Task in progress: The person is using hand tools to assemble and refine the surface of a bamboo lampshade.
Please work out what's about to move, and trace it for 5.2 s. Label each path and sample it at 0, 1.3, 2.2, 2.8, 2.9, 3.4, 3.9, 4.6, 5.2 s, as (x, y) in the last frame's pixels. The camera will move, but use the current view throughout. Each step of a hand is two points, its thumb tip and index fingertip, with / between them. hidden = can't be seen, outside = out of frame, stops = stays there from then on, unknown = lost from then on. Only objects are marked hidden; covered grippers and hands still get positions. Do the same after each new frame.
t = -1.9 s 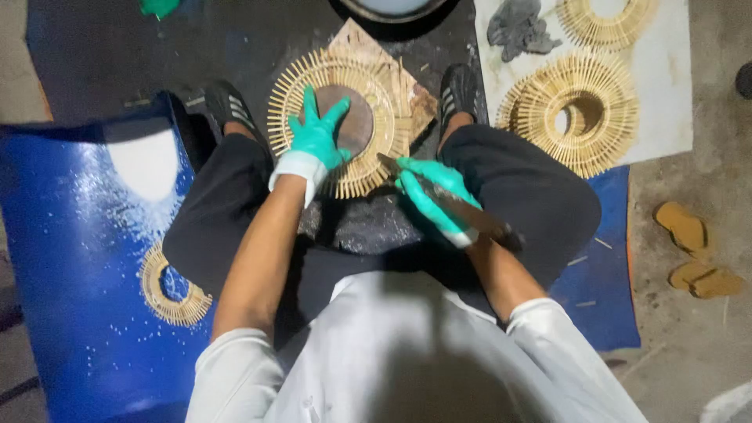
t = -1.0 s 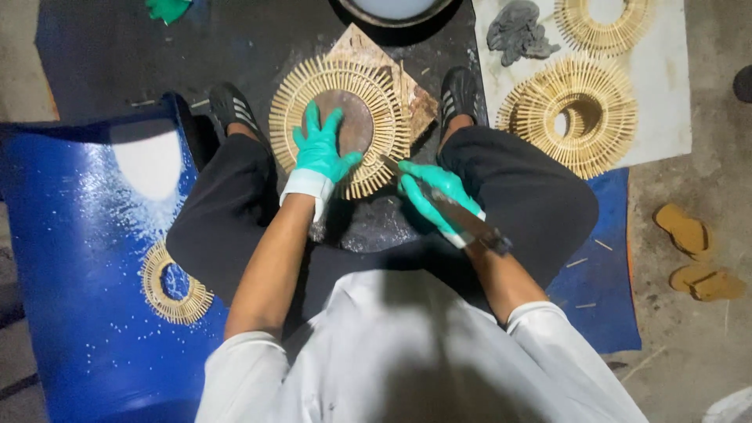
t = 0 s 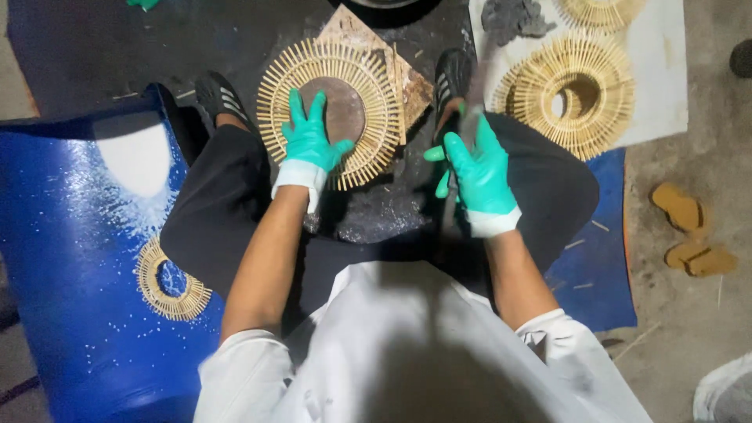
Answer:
long dark metal knife: (465, 141) (505, 139) (454, 186) (454, 190) (455, 186) (475, 179) (520, 150) (432, 189) (434, 179)
left hand: (350, 148)/(320, 94) (349, 142)/(309, 93) (341, 159)/(332, 98) (351, 153)/(331, 103) (352, 153)/(326, 101) (342, 155)/(316, 107) (275, 156)/(283, 154) (360, 142)/(314, 96) (362, 146)/(319, 99)
right hand: (448, 139)/(461, 107) (444, 145)/(433, 131) (403, 166)/(397, 149) (408, 171)/(402, 149) (408, 166)/(403, 145) (424, 158)/(421, 143) (487, 117)/(472, 115) (429, 182)/(424, 167) (436, 179)/(433, 163)

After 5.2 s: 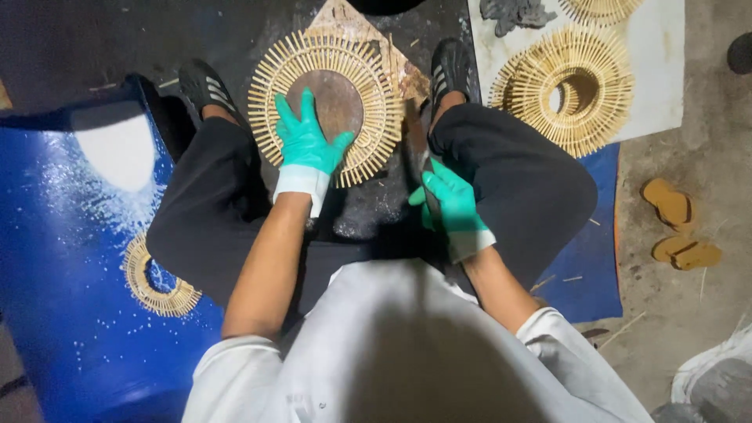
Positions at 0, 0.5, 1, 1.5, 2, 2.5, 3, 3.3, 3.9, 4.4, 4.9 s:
long dark metal knife: (425, 176) (417, 172) (446, 176) (525, 142) (455, 171) (448, 172) (449, 179) (447, 183) (451, 182) (456, 178) (460, 100)
left hand: (351, 140)/(305, 89) (353, 137)/(304, 90) (272, 151)/(265, 157) (276, 135)/(237, 128) (333, 147)/(289, 96) (335, 147)/(303, 86) (329, 150)/(322, 86) (342, 146)/(310, 85) (340, 152)/(329, 95) (333, 158)/(334, 109) (241, 129)/(255, 136)
right hand: (428, 177)/(424, 160) (421, 178)/(413, 164) (447, 161)/(437, 152) (501, 141)/(515, 101) (404, 152)/(401, 128) (399, 156)/(392, 140) (396, 165)/(389, 148) (395, 167)/(388, 149) (398, 165)/(393, 148) (403, 159)/(399, 141) (415, 122)/(404, 118)

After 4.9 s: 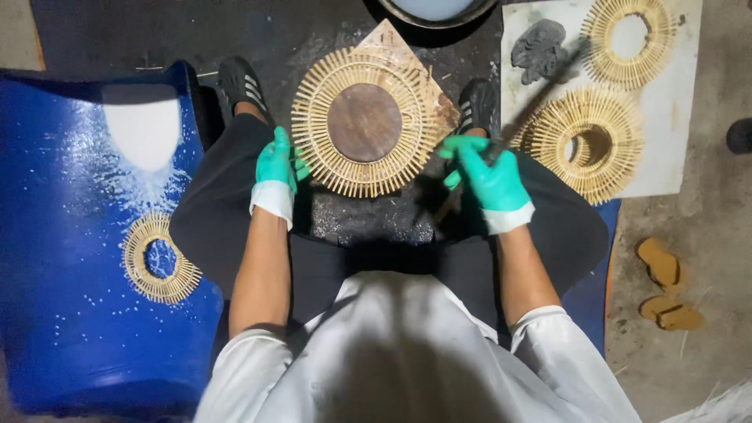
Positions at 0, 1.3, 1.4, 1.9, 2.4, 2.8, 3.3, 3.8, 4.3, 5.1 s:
round bamboo lampshade with wooden center disc: (364, 122) (389, 114) (379, 122) (375, 116) (373, 113) (371, 113) (370, 115) (368, 110) (367, 110) (373, 106)
long dark metal knife: (508, 135) (506, 140) (543, 146) (502, 231) (471, 214) (465, 205) (465, 205) (461, 198) stops
left hand: (280, 130)/(290, 138) (397, 123)/(399, 115) (390, 132)/(392, 117) (398, 155)/(399, 86) (399, 141)/(389, 73) (397, 145)/(392, 75) (393, 153)/(399, 83) (396, 145)/(400, 82) (400, 142)/(397, 82) (399, 144)/(403, 76)
right hand: (461, 148)/(450, 144) (511, 126)/(483, 127) (548, 135)/(519, 128) (505, 187)/(504, 158) (472, 189)/(468, 166) (464, 185)/(463, 163) stops

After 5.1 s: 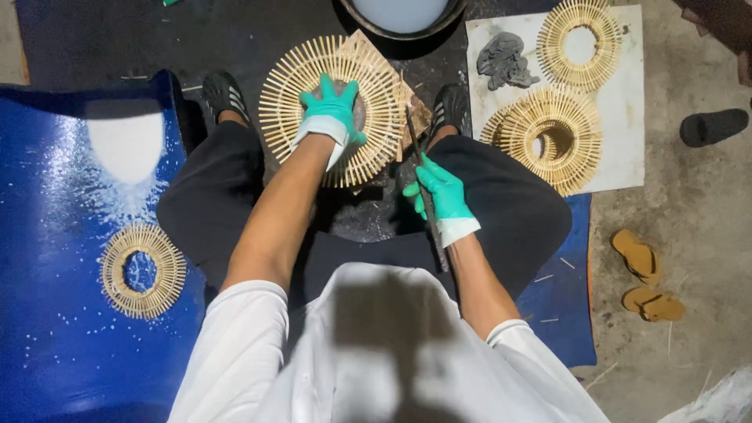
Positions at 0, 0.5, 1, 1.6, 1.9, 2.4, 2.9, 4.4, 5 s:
left hand: (359, 145)/(358, 85) (360, 145)/(362, 92) (359, 146)/(340, 81) (355, 145)/(326, 87) (364, 139)/(322, 91) (361, 142)/(326, 88) stops

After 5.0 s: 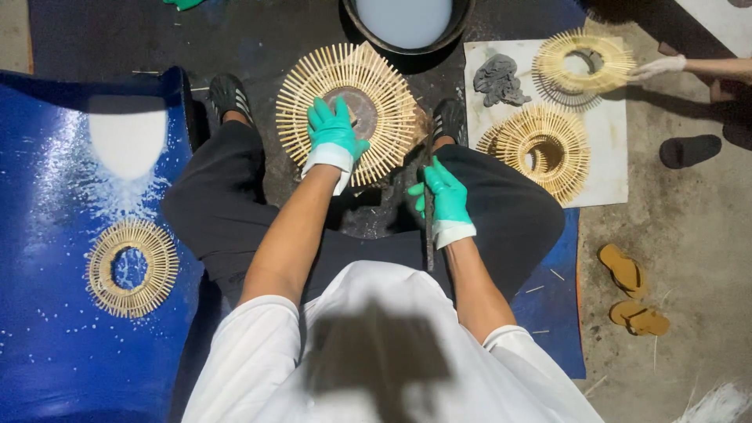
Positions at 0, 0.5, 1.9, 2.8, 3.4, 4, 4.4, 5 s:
left hand: (367, 148)/(337, 97) (370, 146)/(336, 100) (368, 148)/(345, 100) (363, 148)/(351, 100) (365, 148)/(357, 107) (369, 145)/(353, 103) (366, 148)/(344, 106) (369, 147)/(338, 113)

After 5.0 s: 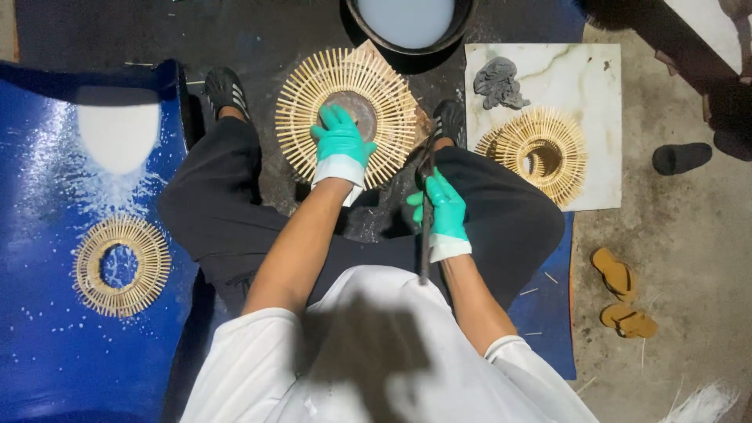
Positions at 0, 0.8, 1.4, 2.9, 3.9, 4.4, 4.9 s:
left hand: (374, 148)/(344, 112) (365, 158)/(339, 105) (365, 154)/(336, 104) (367, 158)/(348, 106) (354, 161)/(327, 112) (349, 160)/(331, 111) (358, 162)/(330, 114)

